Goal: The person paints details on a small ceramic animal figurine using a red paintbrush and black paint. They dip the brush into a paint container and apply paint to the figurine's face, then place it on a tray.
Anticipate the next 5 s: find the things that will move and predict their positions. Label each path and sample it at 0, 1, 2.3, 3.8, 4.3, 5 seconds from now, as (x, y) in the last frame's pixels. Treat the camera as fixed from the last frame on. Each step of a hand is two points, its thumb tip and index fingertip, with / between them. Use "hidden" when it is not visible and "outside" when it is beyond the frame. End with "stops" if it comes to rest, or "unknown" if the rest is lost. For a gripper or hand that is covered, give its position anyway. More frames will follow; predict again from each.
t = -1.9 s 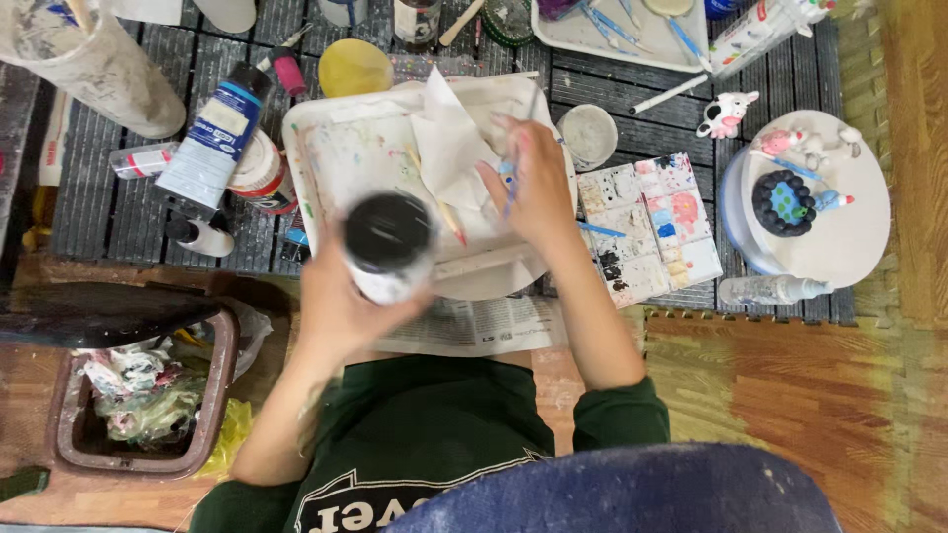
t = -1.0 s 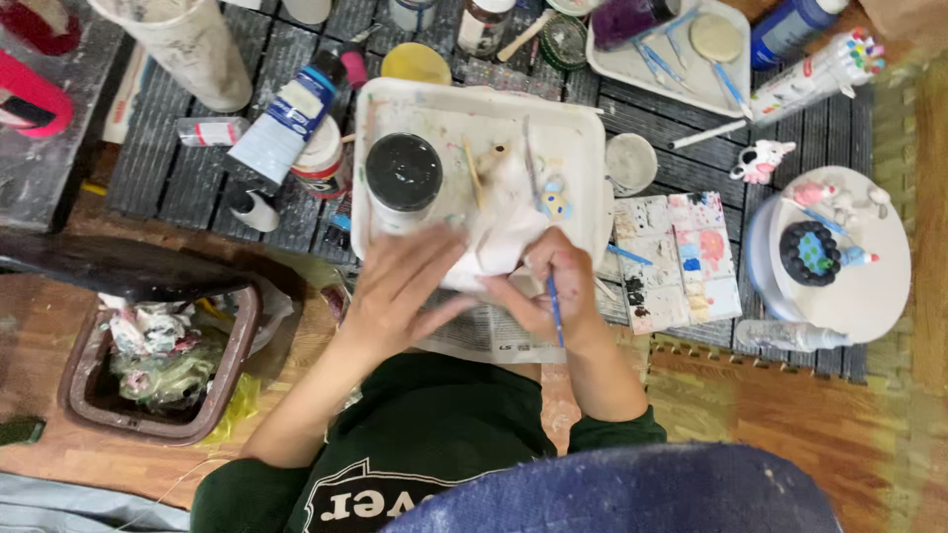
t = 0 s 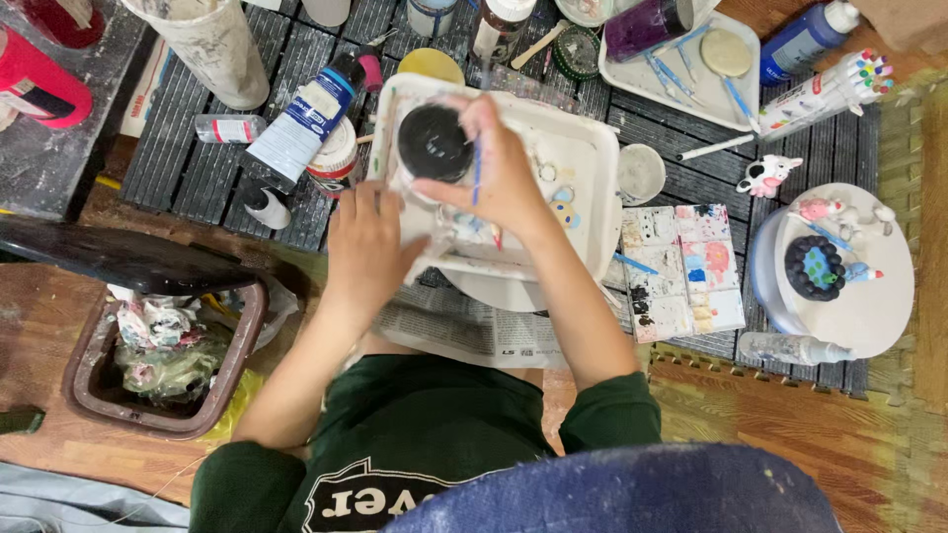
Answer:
white paint jar: (434, 170) (419, 214) (451, 205) stops
black jar lid: (434, 142) (423, 193) (357, 223) (380, 248) (406, 267) (562, 320)
thin blue paintbrush: (480, 141) (443, 161) (546, 170) (542, 182) (636, 242) (709, 368)
white paper tissue: (415, 230) (441, 268) stops
left hand: (425, 243)/(397, 203) (430, 232)/(408, 177) (395, 250)/(355, 182) (414, 285)/(353, 212) (441, 308)/(373, 224) (557, 358)/(561, 289)
right hand: (414, 188)/(456, 119) (410, 241)/(414, 152) (577, 169)/(559, 159) (547, 176)/(556, 169) (672, 239)/(656, 238) (724, 376)/(718, 372)

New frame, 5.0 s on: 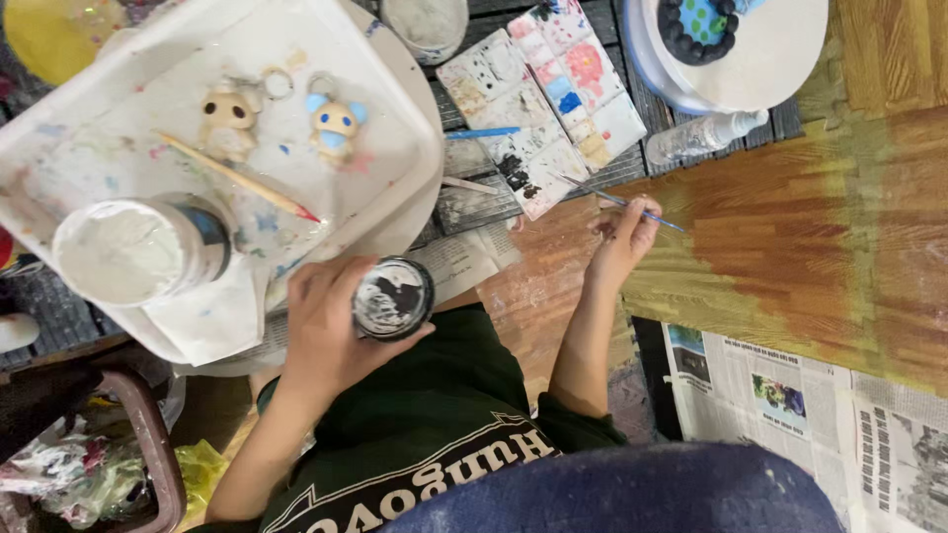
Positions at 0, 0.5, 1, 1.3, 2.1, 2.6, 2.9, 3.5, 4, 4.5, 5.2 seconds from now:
black jar lid: (391, 298) (381, 291) (375, 288) (374, 287) (323, 341) (248, 365) (284, 362) (440, 314) (452, 315) (429, 330) (261, 376)
thin blue paintbrush: (622, 203) (609, 202) (608, 205) (607, 205) (559, 184) (151, 245) (322, 159) (632, 212) (610, 209) (623, 211) (202, 243)
left hand: (422, 326)/(371, 262) (415, 322)/(359, 253) (408, 319)/(351, 250) (407, 316)/(349, 249) (381, 354)/(279, 314) (319, 378)/(179, 354) (345, 378)/(226, 344) (468, 340)/(427, 275) (481, 343)/(445, 273) (465, 350)/(415, 289) (329, 373)/(201, 362)
right hand: (639, 204)/(633, 201) (628, 203)/(624, 200) (617, 204)/(617, 198) (615, 207)/(614, 202) (566, 182)/(572, 176) (145, 271)/(150, 251) (324, 155)/(330, 155) (650, 216)/(651, 212) (616, 211)/(623, 210) (621, 214)/(632, 215) (183, 259)/(198, 239)

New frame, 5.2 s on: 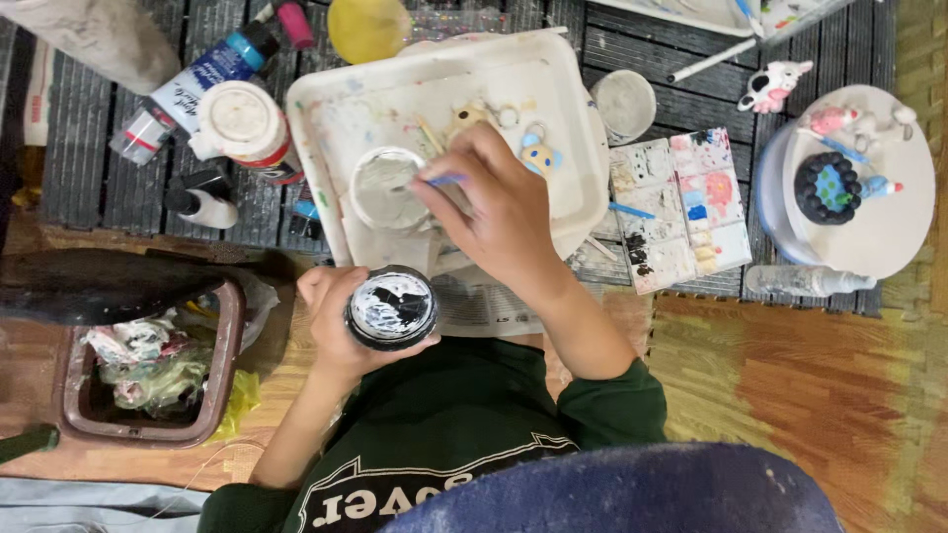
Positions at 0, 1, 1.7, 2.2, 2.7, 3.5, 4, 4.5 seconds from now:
black jar lid: (391, 308) (552, 336) (549, 334) (547, 331) (538, 330) (379, 188) (388, 184) (381, 190)
thin blue paintbrush: (432, 182) (702, 298) (691, 291) (690, 296) (702, 298) (686, 259) (735, 312) (718, 304)
left hand: (435, 330)/(363, 275) (552, 366)/(570, 298) (549, 368)/(560, 297) (549, 367)/(560, 294) (540, 364)/(549, 293) (411, 229)/(353, 135) (408, 223)/(353, 151) (475, 237)/(459, 166)
right hand: (412, 188)/(433, 178) (737, 307)/(728, 303) (707, 297)/(708, 296) (701, 303)/(708, 300) (709, 309)/(714, 310) (694, 274)/(697, 267) (744, 312)/(734, 304) (724, 301)/(717, 299)

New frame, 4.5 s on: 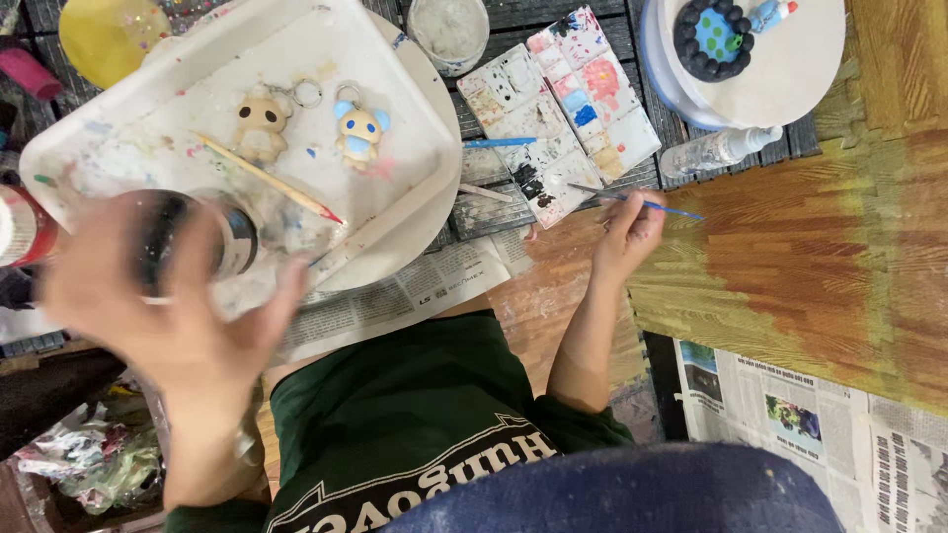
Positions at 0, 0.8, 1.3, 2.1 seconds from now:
thin blue paintbrush: (634, 201) (619, 205) (606, 206) (499, 213)
blue-eared animal figurine keychain: (358, 132) (358, 132) (348, 146) (317, 275)
left hand: (298, 256)/(203, 201) (329, 188)/(328, 77) (352, 187)/(348, 123) (378, 294)/(337, 229)
right hand: (638, 197)/(633, 197) (628, 198)/(624, 199) (625, 202)/(617, 201) (478, 210)/(477, 202)

